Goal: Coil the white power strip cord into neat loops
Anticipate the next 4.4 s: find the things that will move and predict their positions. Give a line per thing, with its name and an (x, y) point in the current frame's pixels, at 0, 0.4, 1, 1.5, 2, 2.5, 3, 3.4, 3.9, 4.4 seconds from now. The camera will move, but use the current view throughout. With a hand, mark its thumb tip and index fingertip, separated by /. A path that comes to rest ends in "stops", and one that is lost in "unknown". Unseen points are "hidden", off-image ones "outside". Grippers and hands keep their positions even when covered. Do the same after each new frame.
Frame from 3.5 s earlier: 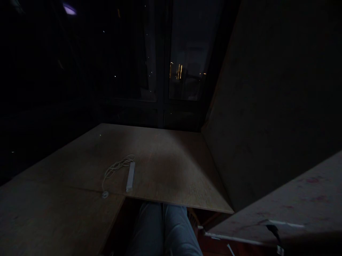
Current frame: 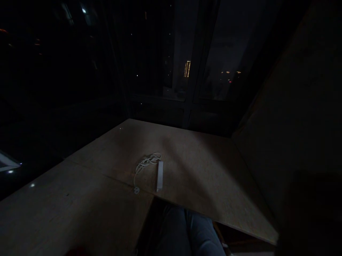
white power strip with cord: (160, 175) (160, 175) (161, 170) (187, 176) (206, 183) (204, 189) (205, 190) (196, 190) (185, 185) (181, 184)

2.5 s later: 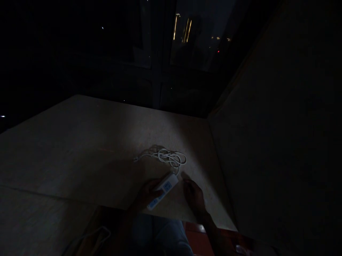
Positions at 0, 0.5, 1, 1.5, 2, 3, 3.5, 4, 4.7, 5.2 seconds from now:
white power strip with cord: (163, 191) (164, 191) (154, 193) (144, 186) (138, 186) hidden (127, 192) (129, 191) (128, 187) (116, 183)
left hand: (163, 192)/(162, 182) (163, 191)/(163, 183) (150, 191)/(154, 184) (136, 185)/(142, 180) (130, 185)/(137, 180) unknown
right hand: (186, 184)/(184, 181) (187, 184)/(186, 181) (187, 188)/(185, 183) (186, 192)/(185, 185) (186, 192)/(185, 185) (186, 192)/(185, 186) (188, 190)/(188, 184) (182, 190)/(187, 178) (174, 182)/(176, 170) (185, 187)/(186, 178)

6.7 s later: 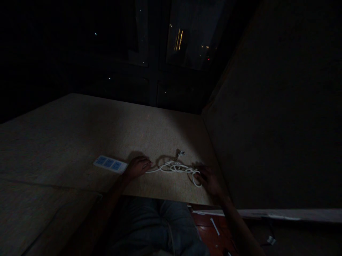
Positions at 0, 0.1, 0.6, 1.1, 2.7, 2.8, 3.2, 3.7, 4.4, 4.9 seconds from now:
left hand: (151, 164)/(151, 166) (151, 164)/(151, 166) (164, 164)/(167, 160) (164, 164)/(168, 162) (157, 158)/(156, 155) (157, 157)/(155, 154) (157, 162)/(157, 158) (163, 170)/(165, 168) (160, 172)/(159, 168) (162, 169)/(164, 167)
right hand: (196, 175)/(195, 168) (195, 177)/(193, 167) (188, 169)/(185, 161) (175, 163)/(173, 160) (187, 192)/(187, 162) unknown

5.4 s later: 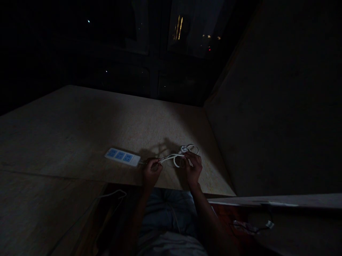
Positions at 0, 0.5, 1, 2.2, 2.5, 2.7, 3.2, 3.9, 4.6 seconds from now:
white power strip with cord: (122, 156) (122, 156) (125, 156) (125, 158) (123, 158) (120, 155) (98, 146) (96, 144) (96, 144)
left hand: (159, 164)/(159, 161) (171, 164)/(172, 158) (167, 162)/(168, 163) (161, 154)/(156, 154) (160, 163)/(154, 151) (153, 168)/(151, 161) (128, 156)/(130, 158) (164, 160)/(161, 148) (159, 165)/(160, 155)
right hand: (185, 157)/(183, 155) (185, 160)/(183, 158) (186, 157)/(185, 155) (190, 164)/(189, 158) (188, 168)/(195, 155) (192, 163)/(192, 155) (199, 161)/(195, 158) (198, 156)/(196, 149) (148, 153)/(151, 151)

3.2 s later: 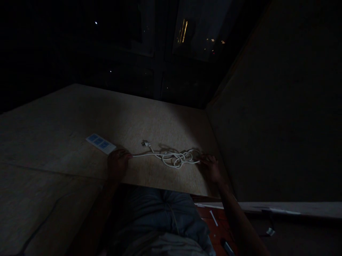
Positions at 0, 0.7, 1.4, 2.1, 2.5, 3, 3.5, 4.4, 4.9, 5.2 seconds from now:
white power strip with cord: (101, 144) (99, 143) (99, 142) (96, 144) (98, 145) (99, 143) (102, 143) (103, 143) (105, 143) (109, 145)
left hand: (130, 155)/(131, 157) (165, 161)/(163, 148) (160, 165)/(162, 156) (135, 159)/(139, 158) (137, 155)/(134, 154) (139, 153)/(139, 155) (169, 151)/(173, 147) (173, 156)/(174, 158) (170, 161)/(170, 162) (159, 167)/(160, 166)
right hand: (200, 163)/(197, 160) (199, 158)/(197, 151) (150, 153)/(152, 152) (200, 121)/(203, 122) (209, 137)/(212, 138) (210, 157)/(212, 157) (201, 159)/(200, 159) (176, 162)/(175, 163) (184, 161)/(182, 160) (187, 161)/(185, 161)

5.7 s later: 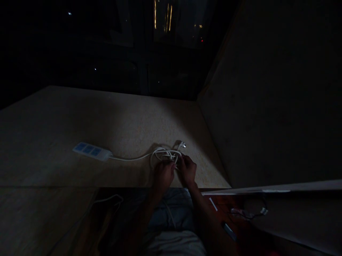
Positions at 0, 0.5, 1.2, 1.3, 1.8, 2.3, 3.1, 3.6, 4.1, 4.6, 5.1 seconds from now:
white power strip with cord: (92, 151) (91, 152) (90, 152) (91, 152) (91, 150) (92, 150) (91, 152) (85, 154) stops
left hand: (174, 166)/(176, 166) (147, 169)/(150, 170) (124, 150)/(123, 148) (122, 143)/(123, 144) (134, 129)/(132, 128) (148, 133)/(153, 141) (161, 169)/(159, 165) (151, 154)/(151, 153) (152, 155)/(152, 149) (191, 159)/(191, 157) (175, 150)/(175, 151)
right hand: (180, 157)/(178, 157) (180, 157)/(178, 156) (178, 165)/(176, 164) (178, 167)/(176, 166) (179, 173)/(176, 165) (180, 171)/(176, 166) (170, 151)/(169, 151) (193, 144)/(194, 144) (189, 156)/(191, 157) (187, 161)/(186, 158) (189, 161)/(190, 161)

